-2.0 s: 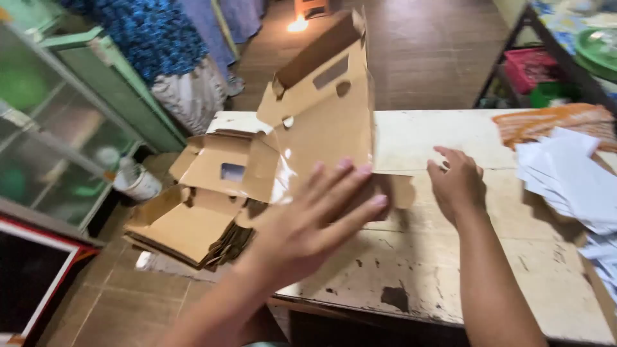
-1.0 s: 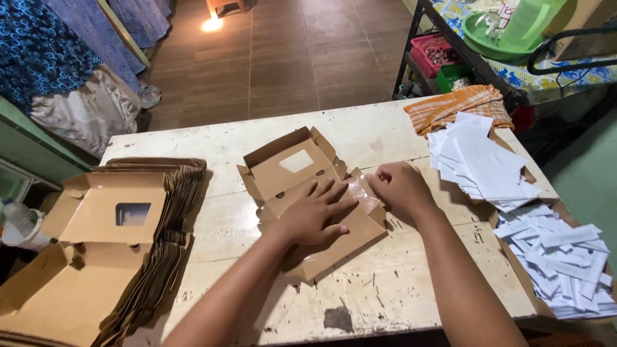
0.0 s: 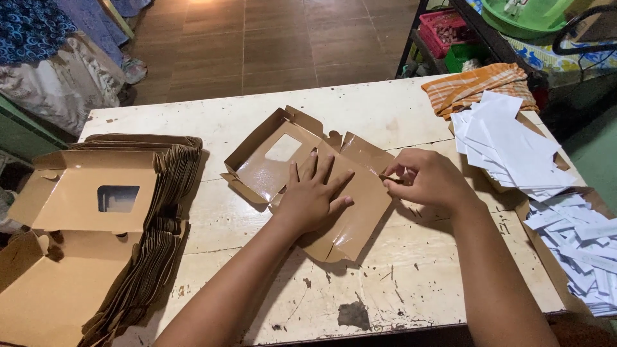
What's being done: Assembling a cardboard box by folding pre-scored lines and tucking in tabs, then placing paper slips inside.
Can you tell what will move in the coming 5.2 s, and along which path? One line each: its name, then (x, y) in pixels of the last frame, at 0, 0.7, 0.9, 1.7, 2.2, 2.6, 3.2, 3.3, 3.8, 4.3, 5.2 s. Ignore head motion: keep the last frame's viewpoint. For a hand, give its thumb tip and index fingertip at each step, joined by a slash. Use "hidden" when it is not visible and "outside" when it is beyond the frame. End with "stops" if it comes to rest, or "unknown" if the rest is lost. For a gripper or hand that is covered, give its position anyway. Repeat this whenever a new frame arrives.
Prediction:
brown cardboard box blank with window: (316, 185) (314, 182) (315, 181) (322, 185) (329, 189) (328, 191) (328, 192) (329, 192) (328, 191) (337, 195) (336, 203)
left hand: (353, 197)/(350, 174) (320, 185)/(329, 157) (300, 176)/(296, 141) (318, 181)/(295, 146) (324, 184)/(301, 155) (322, 174)/(304, 154) (316, 166)/(305, 152) (316, 167)/(305, 152) (316, 166)/(304, 152) (322, 172)/(313, 156) (327, 177)/(318, 159)
right hand: (388, 185)/(390, 176) (384, 192)/(384, 190) (382, 198)/(384, 189) (405, 176)/(395, 146) (390, 164)/(390, 156) (372, 178)/(377, 179) (365, 188)/(371, 194) (363, 188)/(369, 193) (376, 176)/(363, 154) (389, 177)/(384, 155) (355, 190)/(352, 182)

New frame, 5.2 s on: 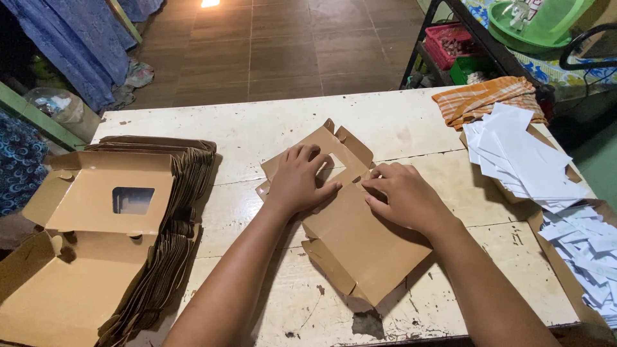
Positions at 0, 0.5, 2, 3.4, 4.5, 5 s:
brown cardboard box blank with window: (347, 209) (347, 209) (353, 231) (352, 231) (356, 244) (357, 244)
left hand: (338, 183)/(330, 165) (338, 184)/(331, 165) (344, 205)/(343, 181) (342, 195)/(338, 184) (328, 173)/(324, 170) (324, 170)/(324, 169)
right hand: (367, 197)/(364, 189) (368, 198)/(362, 186) (373, 182)/(377, 166) (387, 162)/(385, 163) (380, 156)/(381, 159) (379, 161)/(380, 163)

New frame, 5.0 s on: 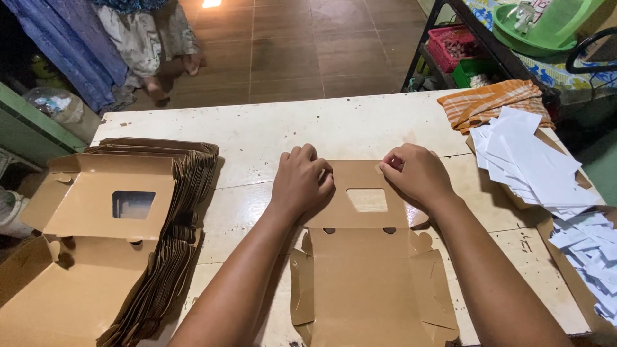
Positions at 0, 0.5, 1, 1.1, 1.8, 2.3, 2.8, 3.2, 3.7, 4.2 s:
left hand: (328, 174)/(327, 173) (328, 174)/(325, 171) (327, 174)/(325, 170) (316, 172)/(317, 155) (318, 168)/(312, 133) (328, 178)/(333, 140) (331, 179)/(337, 144) (329, 176)/(337, 144) (309, 171)/(318, 156) (319, 166)/(323, 162)
right hand: (384, 165)/(385, 168) (378, 174)/(385, 169) (401, 162)/(395, 151) (401, 164)/(394, 153) (401, 163)/(394, 152) (400, 164)/(394, 154) (399, 164)/(394, 155) (397, 163)/(393, 154) (376, 167)/(393, 155) (378, 173)/(375, 155)

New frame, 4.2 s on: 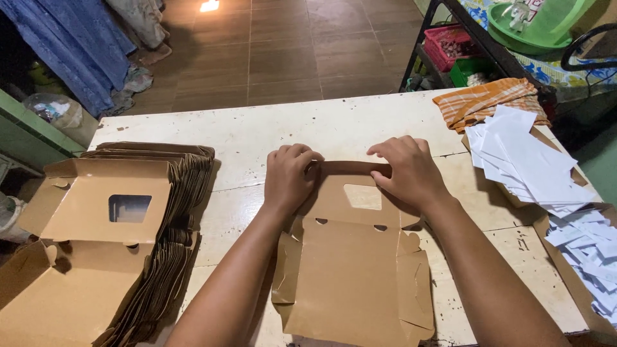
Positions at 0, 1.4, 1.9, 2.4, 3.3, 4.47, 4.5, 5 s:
brown cardboard box blank with window: (350, 247) (349, 250) (358, 249) (361, 243) (363, 243) (358, 244) (357, 244) (360, 236)
left hand: (315, 167)/(320, 163) (323, 176)/(325, 177) (325, 171)/(328, 157) (303, 163)/(312, 146) (332, 187)/(335, 162) (307, 189)/(304, 156) (306, 188)/(299, 157) (333, 207)/(328, 168)
right hand: (374, 173)/(371, 155) (364, 192)/(362, 183) (376, 169)/(367, 161) (385, 166)/(375, 160) (387, 167)/(376, 160) (347, 227)/(340, 184) (344, 241)/(337, 189) (342, 234)/(340, 180)

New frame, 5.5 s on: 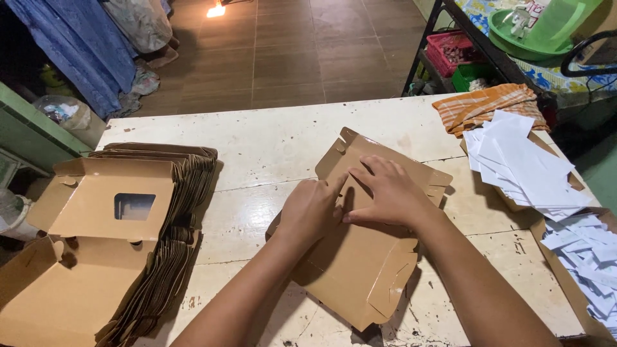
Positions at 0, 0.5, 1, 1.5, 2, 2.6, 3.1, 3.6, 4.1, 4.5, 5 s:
brown cardboard box blank with window: (359, 229) (360, 230) (361, 230) (358, 222) (363, 205) (366, 201) (366, 202) (369, 204) (374, 198) stops
left hand: (340, 209)/(342, 180) (343, 214)/(341, 187) (333, 203)/(340, 175) (306, 183)/(314, 161) (317, 199)/(325, 165) (322, 203)/(326, 196) (322, 202)/(325, 193) (306, 188)/(313, 165) (287, 179)/(289, 150) (281, 184)/(292, 180) (284, 182)/(294, 181)
right hand: (342, 220)/(350, 172) (343, 220)/(351, 173) (343, 220)/(352, 175) (341, 242)/(338, 186) (338, 222)/(351, 175) (344, 228)/(359, 165) (340, 257)/(342, 172) (345, 269)/(334, 186) (344, 255)/(345, 185) (345, 251)/(346, 183) (346, 250)/(346, 183)

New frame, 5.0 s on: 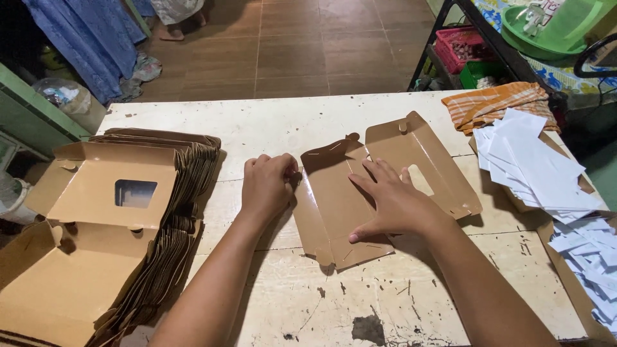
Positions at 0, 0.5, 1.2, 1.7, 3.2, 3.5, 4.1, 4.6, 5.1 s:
brown cardboard box blank with window: (379, 192) (378, 191) (374, 192) (379, 192) (377, 192) (373, 187) (364, 181) (363, 181) (351, 182)
left hand: (287, 174)/(296, 173) (290, 178)/(295, 153) (284, 165)/(271, 133) (318, 191)/(317, 146) (315, 219)/(332, 191) (305, 194)/(304, 195) (303, 193)/(309, 189) (307, 194)/(313, 188) (309, 198)/(313, 174)
right hand: (347, 245)/(349, 177) (347, 245)/(350, 178) (345, 253)/(335, 192) (349, 249)/(337, 189) (349, 249)/(339, 186) (354, 264)/(341, 204) (352, 216)/(344, 199) (351, 212)/(347, 194) (356, 217)/(351, 205)

